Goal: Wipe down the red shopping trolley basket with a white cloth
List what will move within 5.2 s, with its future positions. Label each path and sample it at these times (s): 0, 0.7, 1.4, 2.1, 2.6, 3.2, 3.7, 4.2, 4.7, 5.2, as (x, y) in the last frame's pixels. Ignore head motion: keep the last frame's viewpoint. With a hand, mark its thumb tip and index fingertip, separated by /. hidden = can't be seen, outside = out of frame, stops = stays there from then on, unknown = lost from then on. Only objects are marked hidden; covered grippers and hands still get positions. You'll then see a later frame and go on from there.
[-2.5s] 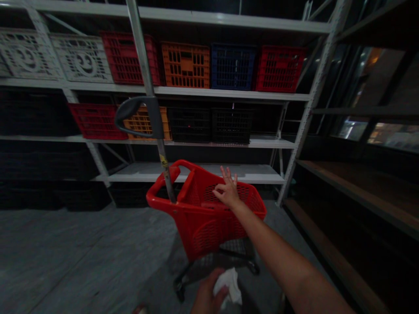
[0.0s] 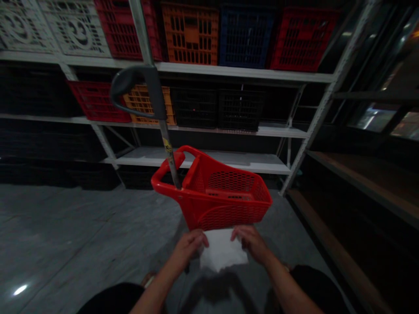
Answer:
red shopping trolley: (213, 201) (213, 201) (211, 198) (210, 198) (208, 198) (209, 197) (208, 196) (202, 193) (196, 191) (195, 189)
white cloth: (223, 249) (213, 228) (199, 192) (219, 196) (217, 195) (220, 195) (256, 201) (259, 208) (242, 208) (229, 215)
right hand: (237, 235)/(232, 239) (213, 224)/(209, 225) (205, 201)/(197, 193) (223, 205)/(215, 196) (222, 203)/(215, 196) (222, 203)/(216, 194) (257, 210)/(252, 200) (263, 218)/(256, 207) (248, 218)/(240, 210) (235, 225)/(227, 217)

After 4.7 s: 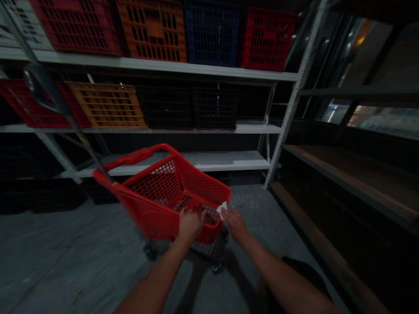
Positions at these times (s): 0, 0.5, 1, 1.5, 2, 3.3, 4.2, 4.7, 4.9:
white cloth: (222, 210) (208, 220) (214, 216) (215, 218) (217, 227) (215, 201) (211, 207) (207, 211) (208, 211)
left hand: (207, 212)/(202, 219) (196, 213)/(192, 219) (198, 213)/(194, 220) (197, 219)/(194, 226) (189, 235)/(186, 242) (204, 230)/(200, 234) (194, 238)/(189, 240) (189, 240)/(183, 242) (188, 243)/(182, 244)
right hand: (229, 219)/(220, 213) (215, 230)/(207, 222) (220, 227)/(211, 218) (222, 228)/(213, 220) (224, 238)/(215, 228) (220, 207)/(212, 203) (216, 210)/(207, 208) (214, 213)/(205, 211) (214, 213)/(205, 211)

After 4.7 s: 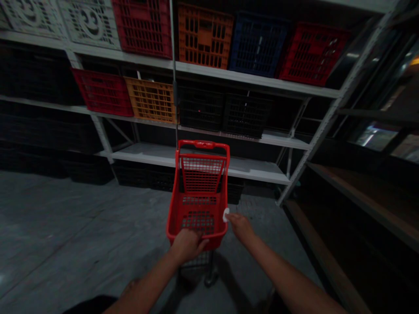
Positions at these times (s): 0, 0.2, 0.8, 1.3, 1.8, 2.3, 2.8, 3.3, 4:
red shopping trolley: (200, 196) (200, 197) (201, 197) (196, 198) (193, 199) (199, 197) (204, 200) (212, 199) (215, 200)
white cloth: (226, 215) (226, 215) (216, 229) (203, 238) (210, 208) (185, 232) (208, 215) (220, 207) (232, 201)
left hand: (207, 239)/(199, 240) (206, 242)/(198, 241) (201, 241)/(193, 238) (185, 236)/(177, 240) (179, 239)/(171, 244) (171, 225)/(170, 229) (167, 229)/(166, 236) (194, 226)/(190, 226) (199, 226)/(188, 233)
right hand: (232, 218)/(223, 214) (232, 218)/(223, 213) (223, 235)/(214, 232) (211, 246)/(202, 242) (212, 215)/(206, 213) (185, 249)/(177, 243) (213, 227)/(203, 219) (223, 216)/(216, 208) (236, 210)/(228, 203)

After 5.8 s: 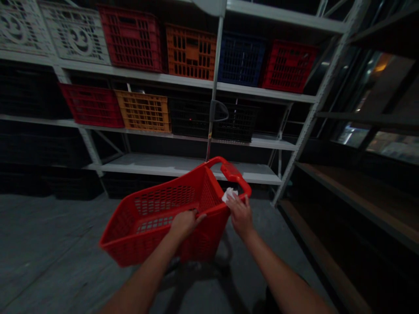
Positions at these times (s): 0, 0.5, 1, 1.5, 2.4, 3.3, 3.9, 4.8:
white cloth: (229, 195) (231, 202) (236, 201) (244, 189) hidden (240, 200) (241, 200) (234, 177)
left hand: (202, 215)/(195, 216) (205, 210)/(194, 216) (205, 209)/(195, 215) (205, 213)/(195, 217) (202, 212)/(193, 217) (195, 212)/(186, 219) (194, 213)/(185, 220) (176, 217)/(171, 223)
right hand: (230, 208)/(224, 202) (232, 216)/(225, 206) (237, 215)/(230, 205) (251, 199)/(243, 193) unknown

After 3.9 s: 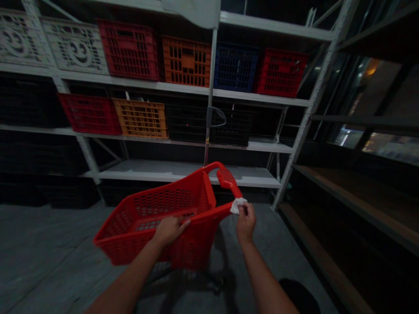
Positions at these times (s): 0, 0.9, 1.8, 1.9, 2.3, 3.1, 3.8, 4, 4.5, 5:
red shopping trolley: (172, 220) (169, 223) (162, 218) (163, 218) (163, 217) (163, 216) (169, 211) (170, 212) (171, 209) (168, 212)
white cloth: (238, 206) (230, 182) (215, 194) (215, 198) (211, 185) (204, 206) (206, 209) (204, 208) (206, 198) (209, 189)
left hand: (190, 220)/(181, 227) (172, 224)/(167, 231) (224, 224)/(211, 228) (223, 224)/(211, 228) (222, 224)/(210, 228) (209, 226)/(197, 230) (191, 221)/(188, 221) (198, 219)/(186, 222) (186, 228)/(177, 227) (181, 234)/(171, 233)
right hand: (242, 205)/(241, 204) (231, 183)/(231, 184) (217, 191)/(215, 190) (215, 194)/(213, 194) (209, 182)/(208, 183) (204, 204)/(202, 205) (210, 210)/(208, 208) (208, 210)/(207, 209) (211, 198)/(207, 198) (214, 190)/(208, 194)

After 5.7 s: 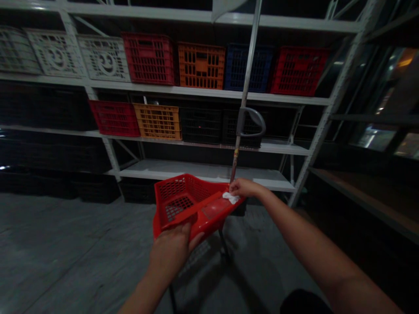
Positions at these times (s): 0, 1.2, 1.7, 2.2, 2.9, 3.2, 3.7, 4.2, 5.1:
red shopping trolley: (193, 212) (197, 210) (197, 211) (197, 209) (195, 210) (196, 211) (194, 211) (191, 208) (187, 206)
white cloth: (230, 197) (243, 191) (246, 198) (240, 197) (235, 194) (229, 196) (224, 197) (219, 204) (212, 212)
left hand: (199, 233)/(190, 224) (193, 232)/(186, 220) (191, 229)/(187, 218) (190, 227)/(185, 215) (183, 228)/(177, 217) (184, 228)/(177, 217) (174, 228)/(172, 214) (159, 214)/(161, 205) (198, 213)/(196, 212)
right hand: (233, 195)/(230, 196) (246, 195)/(240, 189) (242, 203)/(242, 196) (235, 200)/(236, 197) (234, 199)/(233, 194) (228, 200)/(226, 195) (225, 204)/(225, 197) (220, 208)/(218, 203) (215, 226)/(217, 220)

